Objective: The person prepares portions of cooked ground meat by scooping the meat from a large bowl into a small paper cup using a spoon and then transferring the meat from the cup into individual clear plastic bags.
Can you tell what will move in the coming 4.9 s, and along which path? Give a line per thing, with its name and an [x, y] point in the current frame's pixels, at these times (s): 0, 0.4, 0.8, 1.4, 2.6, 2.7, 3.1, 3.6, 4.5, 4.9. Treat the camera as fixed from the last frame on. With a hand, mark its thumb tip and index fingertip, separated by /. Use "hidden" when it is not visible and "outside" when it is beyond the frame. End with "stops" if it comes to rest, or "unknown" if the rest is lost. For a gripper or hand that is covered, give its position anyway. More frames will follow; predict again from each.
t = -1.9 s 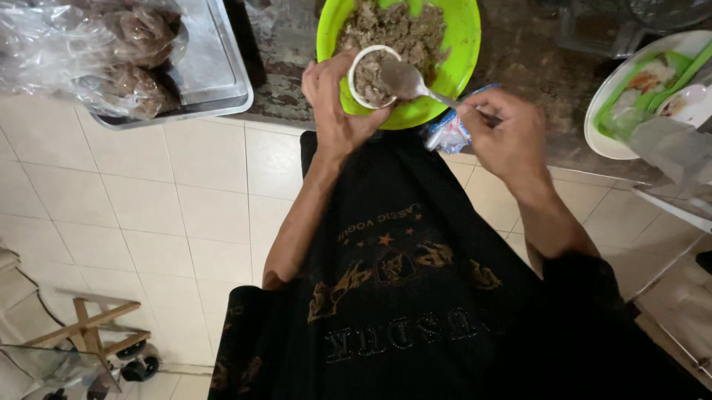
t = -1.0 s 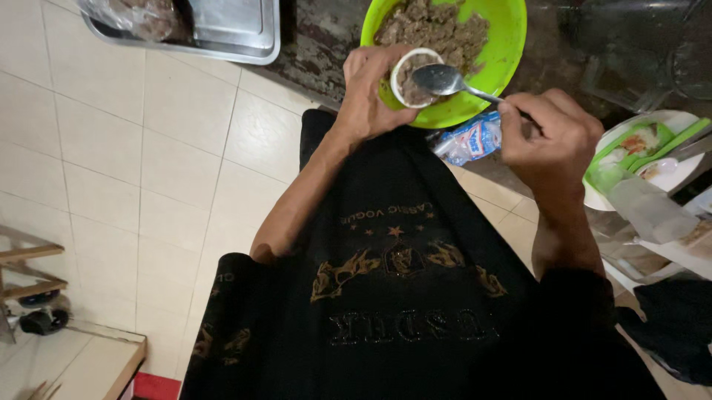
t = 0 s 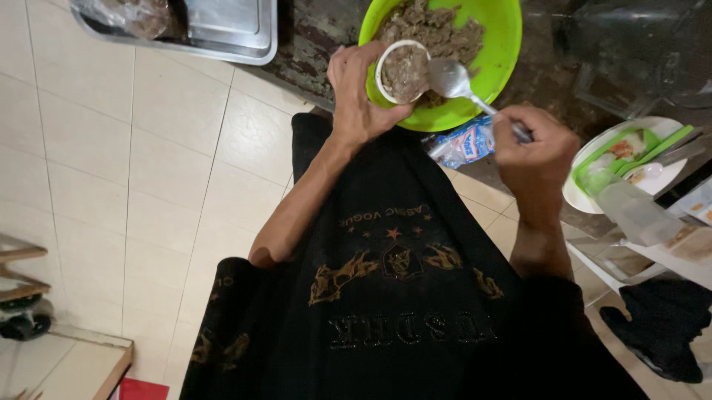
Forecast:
small white paper cup: [404, 72] [402, 102] [392, 101] [381, 92] [379, 91] [376, 90] [369, 88] [368, 75] [368, 70] [360, 65]
metal spoon: [474, 99] [438, 110] [438, 103] [455, 75] [442, 114] [469, 101] [445, 102] [450, 89] [413, 82] [413, 87]
left hand: [406, 105]/[382, 51] [392, 130]/[392, 68] [386, 130]/[386, 72] [383, 127]/[373, 67] [380, 121]/[367, 63] [378, 120]/[364, 64] [380, 112]/[349, 65] [387, 103]/[343, 61] [386, 97]/[346, 54] [379, 95]/[337, 48]
right hand: [503, 119]/[502, 117] [508, 113]/[494, 114] [501, 97]/[488, 102] [499, 88]/[502, 80] [481, 114]/[482, 110] [503, 107]/[501, 104] [480, 118]/[482, 118] [474, 103]/[476, 105] [451, 94]/[456, 91] [453, 93]/[459, 91]

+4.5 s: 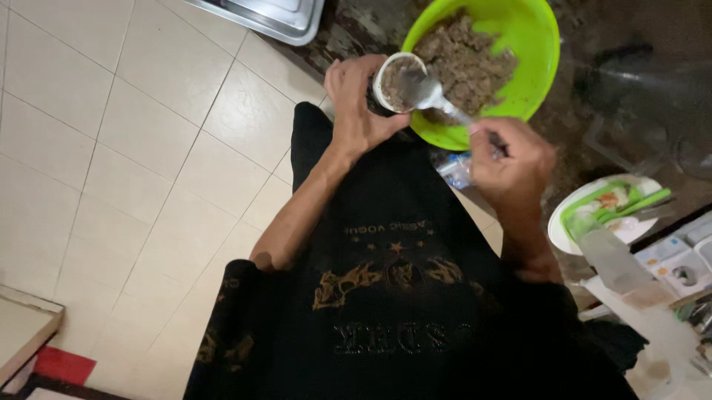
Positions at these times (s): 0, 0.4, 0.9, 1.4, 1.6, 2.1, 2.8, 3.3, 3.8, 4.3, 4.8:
small white paper cup: [398, 83] [397, 72] [380, 68] [350, 59] [352, 55] [344, 72] [353, 74] [342, 105] [345, 111] [352, 109] [411, 100]
metal spoon: [443, 104] [443, 110] [398, 99] [362, 113] [348, 103] [390, 97] [477, 129] [460, 138] [447, 135] [438, 129] [445, 124]
left hand: [409, 112]/[383, 63] [403, 108]/[374, 55] [369, 106]/[350, 47] [338, 95]/[313, 35] [332, 89]/[306, 28] [324, 98]/[298, 39] [355, 106]/[338, 51] [367, 128]/[337, 82] [370, 131]/[342, 88] [366, 131]/[349, 87] [402, 128]/[398, 77]
right hand: [475, 124]/[481, 122] [479, 123]/[485, 123] [431, 119]/[432, 117] [381, 133]/[387, 134] [370, 131]/[375, 129] [401, 121]/[404, 125] [494, 154]/[493, 150] [484, 151]/[476, 146] [463, 147]/[459, 143] [464, 139]/[462, 135] [471, 156]/[473, 155]

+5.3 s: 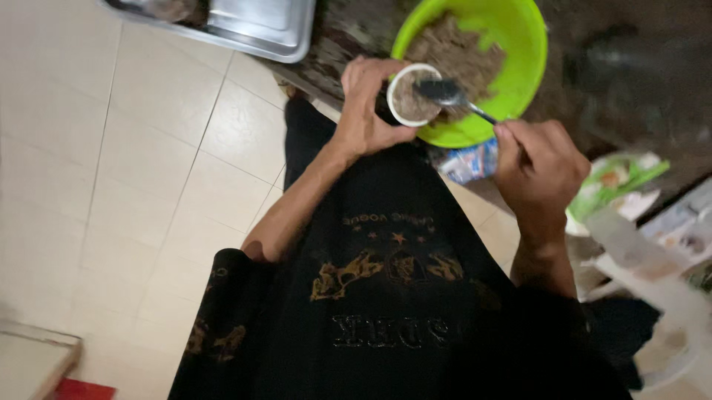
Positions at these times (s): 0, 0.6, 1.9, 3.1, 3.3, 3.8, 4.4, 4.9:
small white paper cup: [415, 96] [380, 10] outside stops
metal spoon: [467, 106] [410, 22] hidden [390, 11] [389, 7] outside outside outside
left hand: [414, 123]/[402, 68] [386, 48]/outside outside outside outside outside outside outside
right hand: [500, 126]/[502, 128] [432, 47]/[425, 33] outside [395, 15]/[397, 17] [397, 15]/[402, 19] outside/[436, 5] outside outside/[443, 9]

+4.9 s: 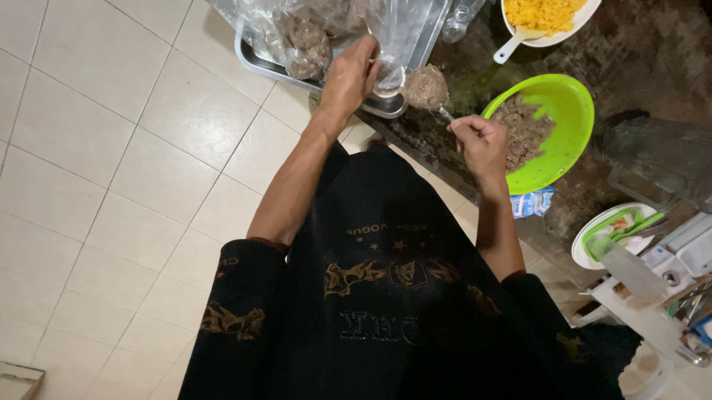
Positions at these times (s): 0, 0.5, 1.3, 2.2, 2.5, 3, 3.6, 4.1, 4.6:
small white paper cup: [386, 78] [386, 78] [386, 78] [386, 78] [386, 78] [383, 107] [390, 106] [391, 111] [389, 115]
metal spoon: [444, 112] [442, 120] [413, 101] [436, 102] [447, 102] [416, 124] [422, 124] [406, 123] [408, 119]
clear plastic bag: [392, 31] [393, 32] [390, 49] [392, 47] [409, 60] stops
left hand: [377, 62]/[372, 48] [384, 62]/[394, 48] [377, 80]/[393, 61] [373, 42]/[360, 21] [353, 73]/[356, 48] [376, 130]/[372, 77] [390, 133]/[376, 76] [386, 137]/[382, 72] [381, 146]/[382, 76]
right hand: [457, 123]/[450, 128] [453, 128]/[448, 135] [423, 101]/[429, 112] [424, 77]/[424, 73] [467, 133]/[464, 134] [420, 146]/[423, 154] [426, 144]/[427, 148] [423, 147]/[424, 125] [425, 157]/[424, 124]

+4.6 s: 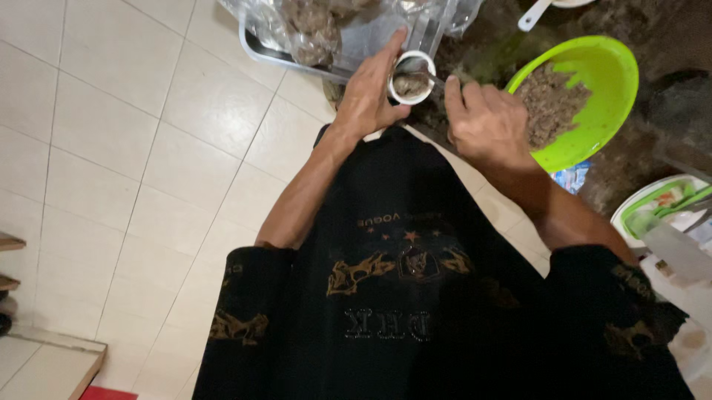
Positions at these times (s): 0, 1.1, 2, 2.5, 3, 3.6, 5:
small white paper cup: [412, 78] [408, 85] [406, 23] stops
metal spoon: [434, 80] [435, 100] [528, 45] [525, 35] [504, 25] outside [559, 33]
clear plastic bag: [425, 13] [425, 13] [425, 13] outside outside outside outside
left hand: [407, 113]/[401, 32] [400, 120]/[405, 40] [463, 7]/outside outside outside outside outside
right hand: [458, 121]/[454, 83] [456, 107]/[453, 106] [539, 62]/[529, 70] [532, 54]/[522, 60] [513, 46]/[507, 52] [500, 6]/[507, 17] [566, 61]/[558, 63]

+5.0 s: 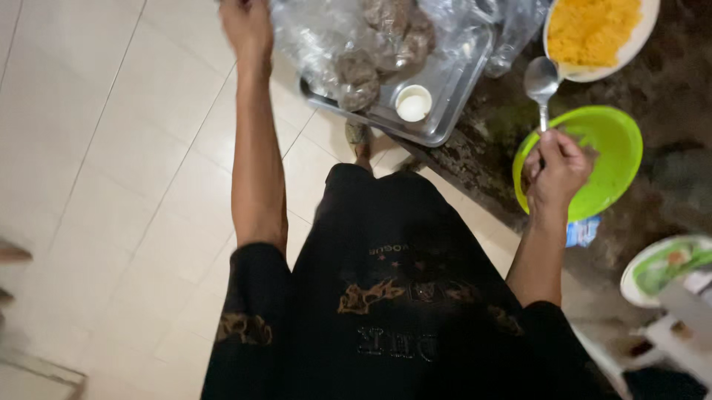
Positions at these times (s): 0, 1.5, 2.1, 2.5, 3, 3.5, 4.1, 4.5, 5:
small white paper cup: [413, 103] [401, 69] [396, 148] [404, 153] [403, 152] [402, 150] [391, 159] [389, 160] [408, 143]
metal spoon: [543, 106] [540, 175] [540, 156] [500, 155] [483, 135] [514, 105] [478, 135] [468, 158] [496, 138]
left hand: outside [405, 92]/[376, 60] [404, 162]/[384, 135] [411, 168]/[391, 135] [409, 170]/[390, 137] [410, 170]/[388, 137] [400, 172]/[375, 144] [397, 174]/[374, 144] [417, 162]/[393, 127]
right hand: [548, 130]/[541, 130] [549, 196]/[551, 190] [552, 169]/[556, 167] [516, 160]/[515, 157] [497, 150]/[495, 151] [527, 125]/[529, 125] [495, 149]/[495, 149] [479, 159]/[477, 158] [510, 155]/[507, 156]

